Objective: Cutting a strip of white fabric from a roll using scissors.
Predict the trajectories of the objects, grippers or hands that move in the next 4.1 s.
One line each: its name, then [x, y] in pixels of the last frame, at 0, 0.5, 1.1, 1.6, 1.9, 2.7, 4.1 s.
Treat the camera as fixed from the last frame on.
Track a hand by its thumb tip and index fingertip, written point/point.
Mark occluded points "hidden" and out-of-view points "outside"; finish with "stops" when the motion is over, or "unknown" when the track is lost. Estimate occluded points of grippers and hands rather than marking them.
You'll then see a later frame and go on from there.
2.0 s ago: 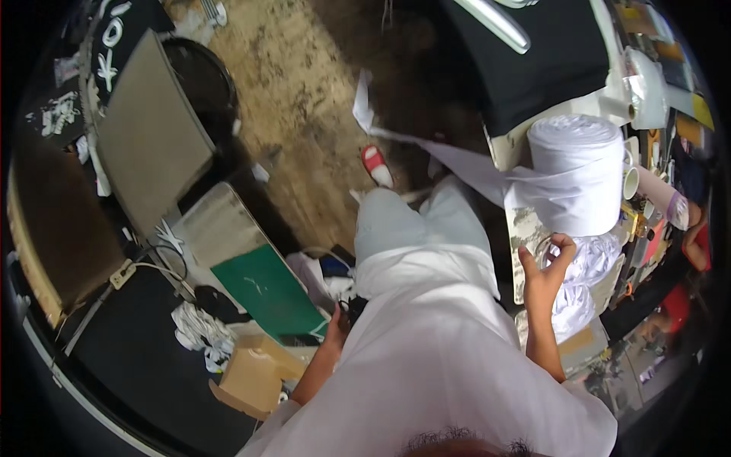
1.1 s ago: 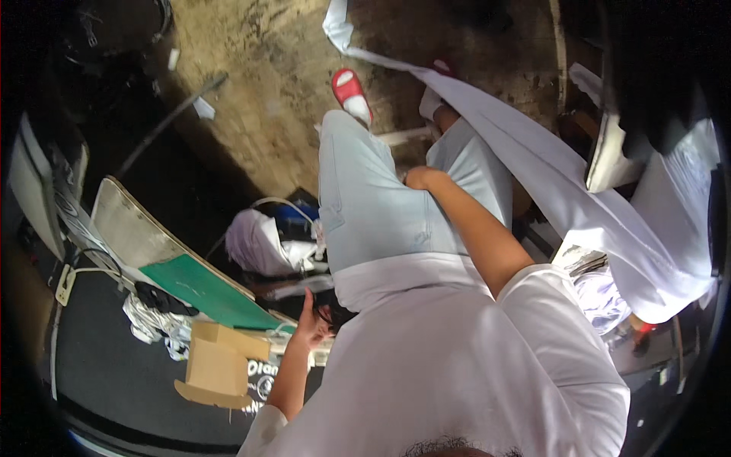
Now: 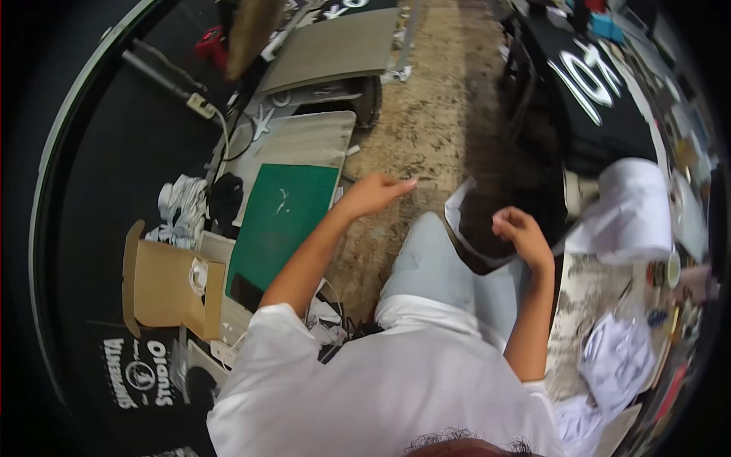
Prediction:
large metal scissors: [614, 304] [614, 304] [614, 304] [614, 304] [614, 304] [614, 304] [559, 341]
strip of white fabric: [474, 249] [474, 249] [483, 193] [482, 222] [456, 193] [496, 197] [501, 201]
left hand: [414, 182]/[395, 197] [542, 238]/[545, 203] [467, 194]/[467, 186] [477, 202]/[481, 208] [447, 179]/[452, 184] [479, 179]/[487, 176] [503, 191]/[501, 199]
right hand: [494, 219]/[494, 222] [554, 282]/[560, 285] [582, 325]/[590, 321] [588, 319]/[598, 316] [592, 324]/[599, 319] [603, 347]/[608, 345] [540, 358]/[539, 355]

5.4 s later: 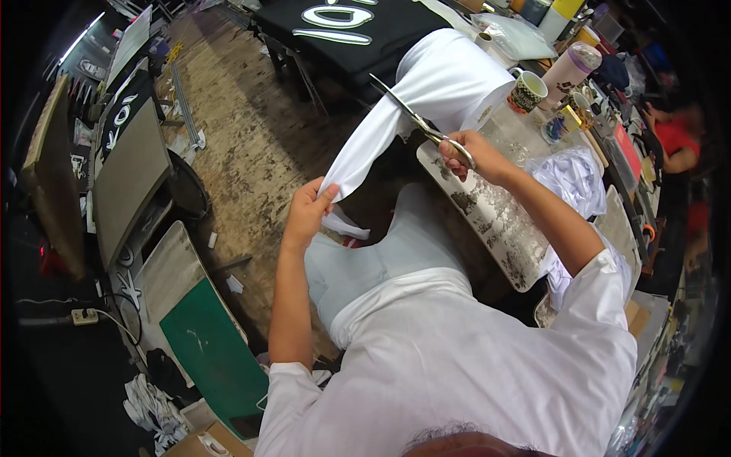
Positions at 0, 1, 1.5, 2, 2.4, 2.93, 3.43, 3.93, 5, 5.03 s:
large metal scissors: [425, 126] [423, 112] [473, 173] [504, 201] stops
strip of white fabric: [338, 185] [338, 189] [322, 201] [352, 176] [346, 199] [313, 200] [329, 111] [363, 126] [335, 145] [329, 148]
left hand: [337, 182]/[343, 186] [338, 183]/[341, 191] [313, 175]/[320, 178] [355, 172]/[352, 177] [321, 183]/[325, 163] [315, 159]/[311, 154] [329, 156]/[330, 148] [369, 163]/[370, 136] [307, 140]/[343, 134] [313, 145]/[342, 136]
right hand: [435, 138]/[455, 159] [421, 126]/[440, 145] [484, 196]/[493, 187] [474, 207]/[470, 151] [351, 202]/[355, 199] [334, 193]/[345, 204] [348, 146]/[333, 150] [378, 122]/[376, 152] [328, 119]/[331, 108] [324, 120]/[326, 110]

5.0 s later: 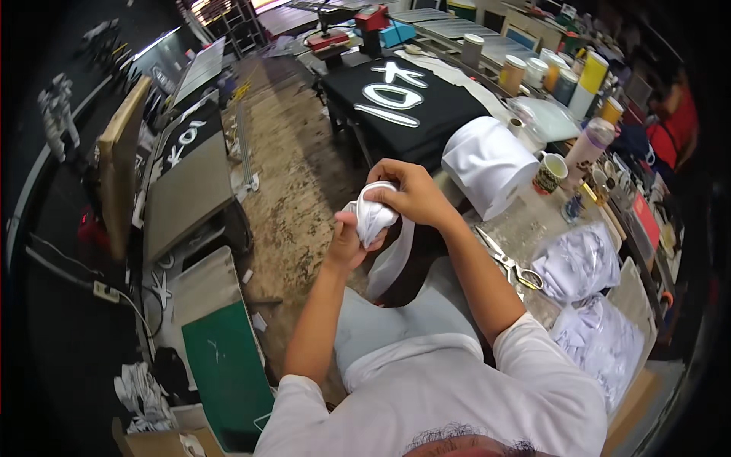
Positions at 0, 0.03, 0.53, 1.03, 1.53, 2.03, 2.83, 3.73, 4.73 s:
strip of white fabric: [375, 214] [370, 215] [333, 202] [380, 238] [353, 225] [355, 212] [345, 220] [381, 245] [590, 214]
left hand: [353, 206]/[382, 205] [358, 210]/[381, 207] [335, 185]/[331, 181] [371, 221]/[373, 203] [356, 217]/[359, 188] [362, 204]/[347, 178] [336, 210]/[331, 193] [383, 242]/[379, 217] [543, 282]/[540, 233]
right hand: [371, 192]/[375, 183] [368, 192]/[371, 185] [354, 214]/[348, 204] [373, 218]/[375, 215] [365, 227]/[359, 230] [362, 248]/[360, 249] [355, 228]/[353, 232] [376, 233]/[373, 234] [581, 232]/[588, 197]

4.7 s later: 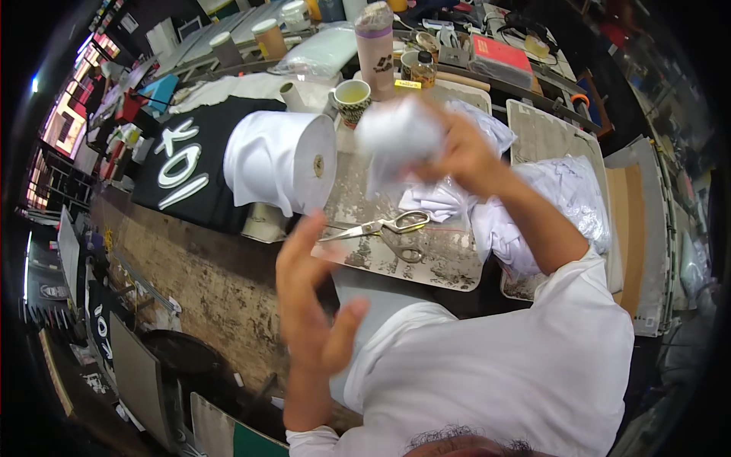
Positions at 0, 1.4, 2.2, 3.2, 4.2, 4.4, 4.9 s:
roll of white fabric: [282, 162] [282, 162] [282, 162] [282, 162] [270, 183] [264, 194] [288, 145]
strip of white fabric: [399, 133] [73, 215] [53, 179] hidden hidden hidden hidden
left hand: [363, 308]/[324, 242] [243, 341]/[242, 335] [250, 345]/[254, 343] [246, 262]/[252, 260] [224, 233]/[223, 227] [223, 228]/[233, 217] [265, 174]/[278, 175]
right hand: [401, 165]/[381, 114] [82, 215]/[69, 196] [63, 185]/[50, 167] [163, 282]/[167, 278] [280, 217]/[312, 171] [274, 240]/[302, 193] [299, 186]/[323, 156]

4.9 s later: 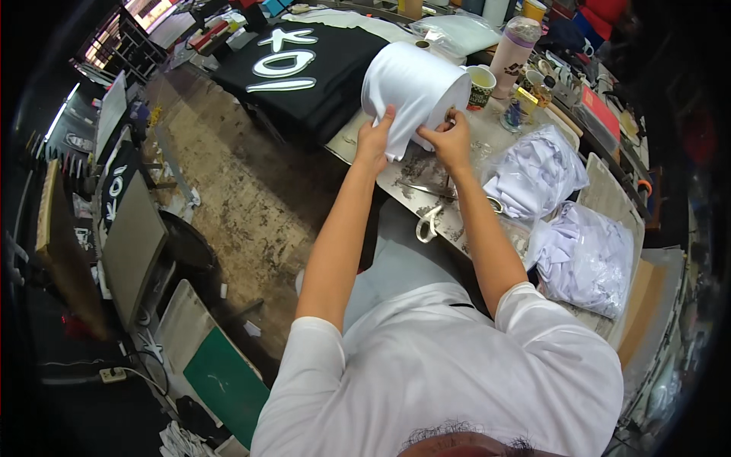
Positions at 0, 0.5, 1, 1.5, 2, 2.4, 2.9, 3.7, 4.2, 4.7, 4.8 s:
roll of white fabric: [416, 91] [412, 97] [389, 109] [406, 107] [393, 107] [426, 88] [399, 113] [392, 120] [394, 117] [388, 131] [387, 126]
left hand: [389, 102]/[394, 111] [316, 137]/[330, 133] [264, 229]/[270, 220] [252, 247]/[255, 239] [222, 262]/[220, 267] [233, 247]/[231, 254] [228, 293]/[228, 298] [237, 270]/[236, 278] [224, 273]/[227, 279] [229, 303]/[231, 311] [237, 295]/[237, 301]
right hand: [414, 128]/[440, 116] [406, 140]/[436, 115] [380, 147]/[420, 124] [406, 127]/[426, 120] [414, 106]/[417, 105] [430, 105]/[454, 100] [397, 157]/[448, 120] [402, 161]/[441, 127] [398, 151]/[442, 128] [376, 173]/[436, 119] [378, 164]/[434, 114]

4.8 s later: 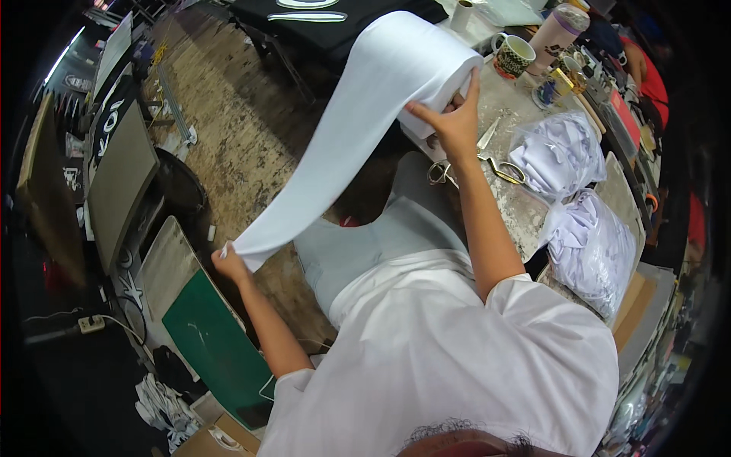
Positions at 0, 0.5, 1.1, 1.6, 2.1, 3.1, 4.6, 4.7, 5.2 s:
roll of white fabric: [423, 69] [471, 41] [454, 67] [439, 80] [439, 80] [439, 80] [439, 80] [439, 80] [451, 42]
large metal scissors: [481, 155] [481, 155] [481, 155] [481, 155] [481, 155] [481, 155] [485, 185] stops
left hand: [225, 240]/[225, 246] [248, 194]/[241, 196] [246, 198]/[244, 201] [285, 264]/[287, 268] [312, 374]/[337, 396] [343, 367]/[350, 376] [380, 127]/[376, 116] [374, 144]/[373, 131] [340, 194]/[336, 189]
right hand: [408, 104]/[471, 68] [483, 55]/[508, 51] [470, 101]/[488, 84] [475, 171]/[489, 143] [482, 159]/[502, 152] [443, 171]/[486, 141] [483, 217]/[503, 207] stops

